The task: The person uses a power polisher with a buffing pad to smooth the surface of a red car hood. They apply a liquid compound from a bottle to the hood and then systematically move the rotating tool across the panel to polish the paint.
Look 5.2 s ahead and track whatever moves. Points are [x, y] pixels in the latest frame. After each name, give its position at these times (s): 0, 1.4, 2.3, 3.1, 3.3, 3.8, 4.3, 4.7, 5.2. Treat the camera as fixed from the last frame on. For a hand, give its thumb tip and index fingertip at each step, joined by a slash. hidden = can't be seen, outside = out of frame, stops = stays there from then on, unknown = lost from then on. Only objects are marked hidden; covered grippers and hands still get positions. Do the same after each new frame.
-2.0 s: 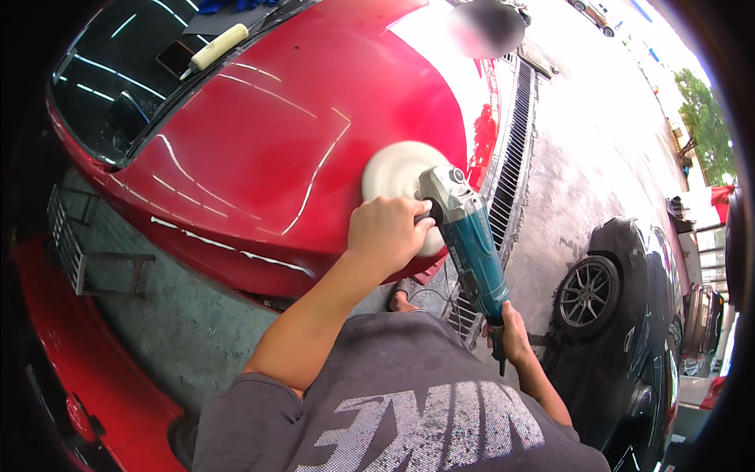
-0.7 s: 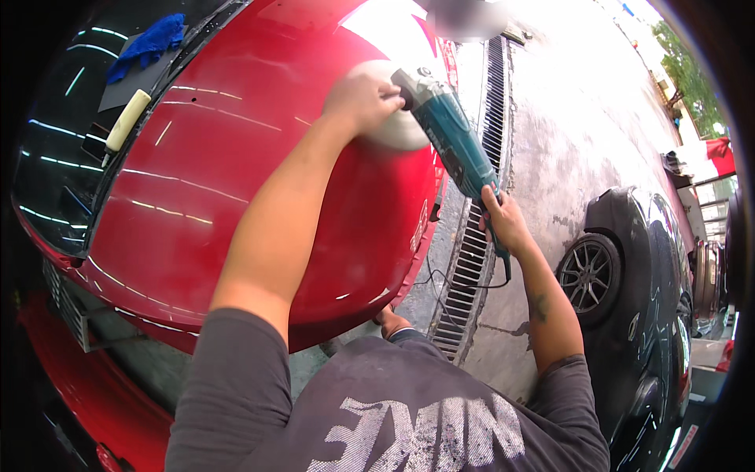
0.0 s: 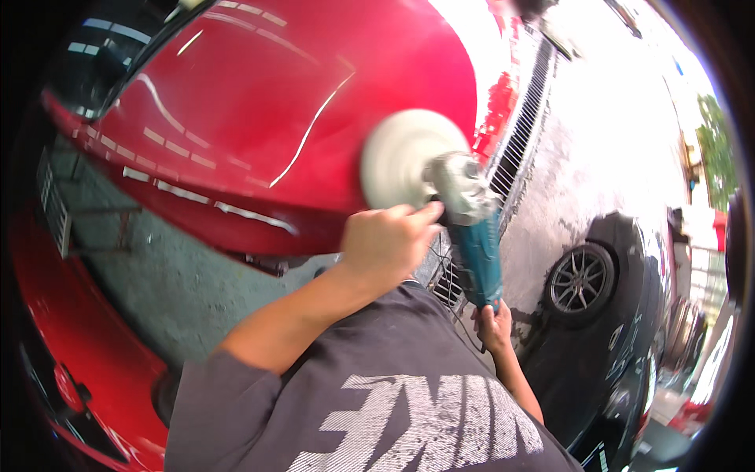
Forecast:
teal power polisher with buffing pad: [464, 212] [514, 193] [504, 134] [474, 231] [518, 187] [501, 210] [548, 140] [524, 214] [528, 163]
left hand: [434, 232]/[432, 209] [495, 204]/[484, 199] [484, 124]/[478, 110] [448, 258]/[453, 232] [499, 187]/[492, 184] [471, 236]/[471, 207] [525, 122]/[522, 120] [492, 244]/[502, 216] [505, 172]/[503, 166]
right hand: [484, 304]/[479, 304] [549, 283]/[520, 301] [539, 218]/[518, 235] [470, 320]/[473, 320] [506, 283]/[509, 290] [511, 308]/[507, 309] [585, 219]/[561, 238] [559, 296]/[536, 307] [567, 249]/[544, 263]

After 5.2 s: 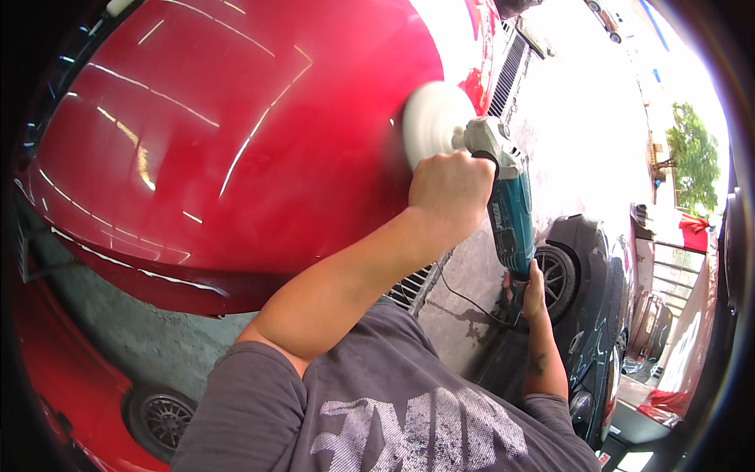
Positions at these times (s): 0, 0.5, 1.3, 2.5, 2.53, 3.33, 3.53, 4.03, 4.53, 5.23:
teal power polisher with buffing pad: [501, 171] [502, 197] [520, 188] [528, 155] [530, 153] [496, 217] [485, 225] [497, 179] [513, 189] [499, 208]
left hand: [478, 185]/[476, 178] [477, 248]/[489, 216] [509, 232]/[507, 224] [495, 154]/[490, 156] [495, 155]/[490, 158] [454, 259]/[473, 225] [442, 272]/[461, 239] [465, 212]/[466, 189] [484, 216]/[489, 200] [471, 229]/[482, 210]
right hand: [535, 259]/[509, 272] [534, 297]/[507, 295] [552, 291]/[525, 299] [550, 244]/[529, 260] [552, 244]/[531, 261] [524, 311]/[503, 314] [513, 322]/[493, 326] [533, 284]/[510, 292] [539, 291]/[516, 302] [517, 295]/[497, 304]

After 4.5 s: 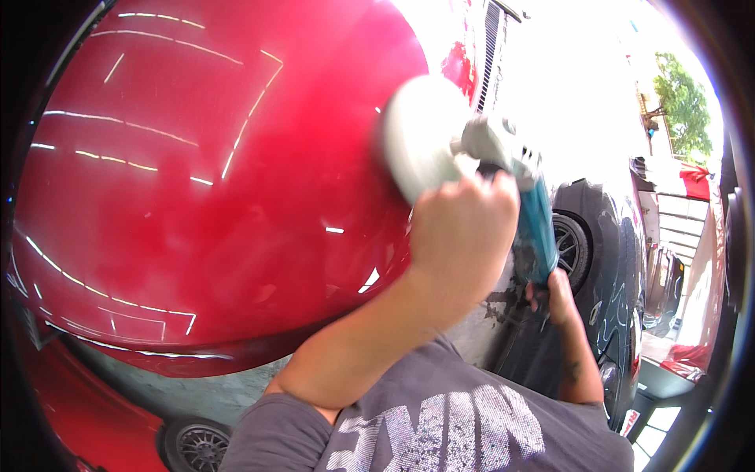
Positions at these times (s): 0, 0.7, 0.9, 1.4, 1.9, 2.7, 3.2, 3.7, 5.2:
teal power polisher with buffing pad: [516, 168] [504, 189] [468, 243] [309, 286] [398, 274] [348, 404] [354, 408] [343, 404] [379, 272]
left hand: [491, 204]/[494, 186] [478, 218]/[487, 196] [435, 299]/[451, 268] [267, 346]/[239, 316] [389, 327]/[366, 320] [378, 451]/[359, 448] [386, 450]/[375, 452] [376, 448]/[364, 453] [356, 344]/[332, 337]
right hand: [555, 269]/[532, 282] [532, 275]/[513, 286] [501, 326]/[480, 328] [416, 363]/[421, 331] [476, 323]/[463, 291] [454, 251]/[426, 205] [340, 258]/[301, 170] [347, 142]/[329, 70] [443, 320]/[420, 313]

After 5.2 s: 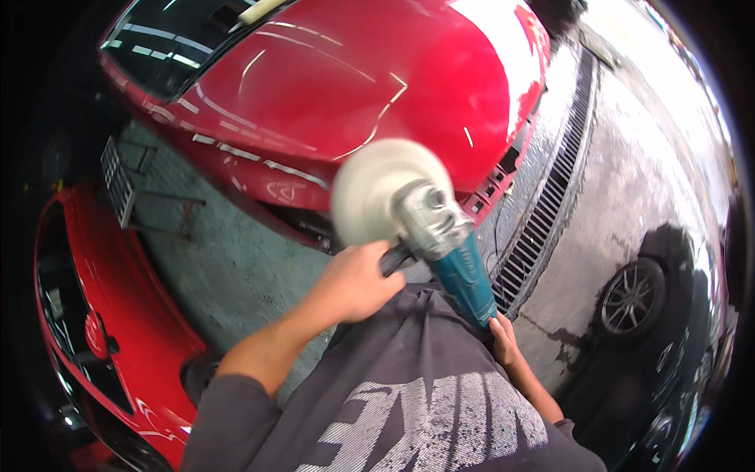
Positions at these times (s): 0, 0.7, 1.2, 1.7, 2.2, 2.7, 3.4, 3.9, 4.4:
teal power polisher with buffing pad: [442, 242] [509, 233] [424, 239] [462, 270] [396, 244] [299, 206] [327, 216] [257, 166] [319, 162]
left hand: [401, 275]/[385, 267] [477, 242]/[472, 236] [353, 244]/[360, 229] [418, 276]/[422, 253] [333, 259]/[340, 230] [252, 234]/[257, 223] [270, 238]/[275, 222] [200, 180]/[216, 169] [220, 188]/[222, 159]
right hand: [495, 318]/[477, 312] [538, 321]/[515, 331] [461, 336]/[451, 330] [428, 342]/[433, 349] [393, 329]/[403, 324] [353, 288]/[367, 278] [359, 296]/[380, 284] [248, 242]/[289, 203] [280, 169]/[317, 159]

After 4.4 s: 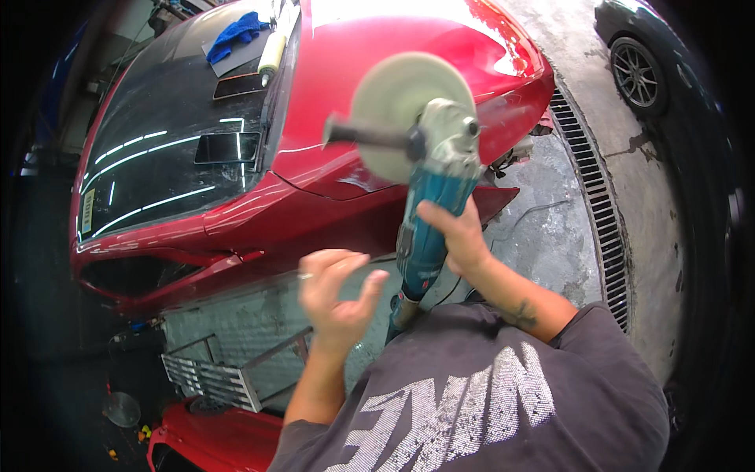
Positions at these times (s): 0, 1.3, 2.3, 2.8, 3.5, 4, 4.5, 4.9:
teal power polisher with buffing pad: [439, 177] [437, 152] [404, 155] [422, 155] [474, 120] [435, 156] [513, 101] [531, 82]
left hand: [381, 275]/[362, 247] [381, 263]/[372, 212] [344, 275]/[331, 209] [360, 279]/[351, 222] [422, 235]/[406, 201] [389, 285]/[372, 228] [492, 208]/[458, 158] [524, 171]/[483, 129]
right hand: [417, 209]/[427, 181] [419, 167]/[424, 152] [372, 175]/[379, 157] [392, 169]/[411, 150] [448, 123]/[453, 119] [409, 169]/[422, 155] [510, 104]/[498, 102] [527, 82]/[508, 87]

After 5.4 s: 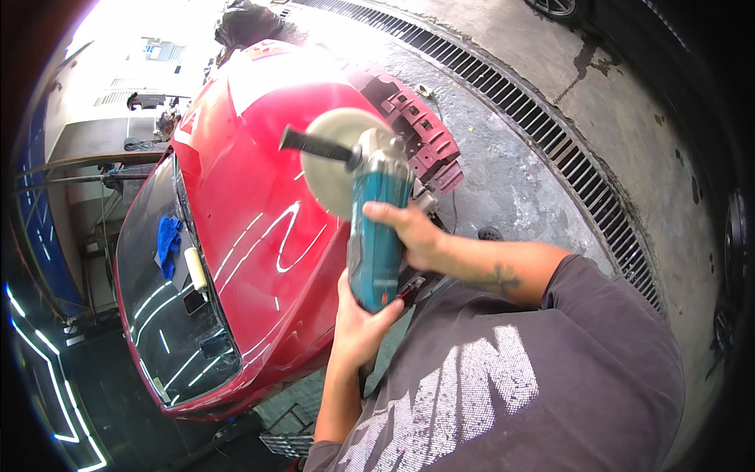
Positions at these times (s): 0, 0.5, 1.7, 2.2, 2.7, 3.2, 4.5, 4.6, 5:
teal power polisher with buffing pad: [380, 185] [381, 209] [388, 192] [357, 285] [323, 346] [357, 279] [358, 300] [361, 298] [351, 320]
left hand: [403, 305]/[360, 267] [402, 321]/[363, 285] [408, 310]/[372, 274] [376, 379]/[346, 343] [336, 414]/[309, 380] [362, 366]/[333, 322] [356, 378]/[338, 342] [357, 376]/[340, 340] [350, 400]/[329, 361]
right hand: [369, 209]/[364, 202] [367, 229]/[366, 215] [376, 214]/[375, 214] [341, 314]/[345, 291] [310, 374]/[314, 346] [356, 291]/[352, 277] [339, 323]/[341, 308] [341, 318]/[343, 305] [328, 346]/[335, 323]

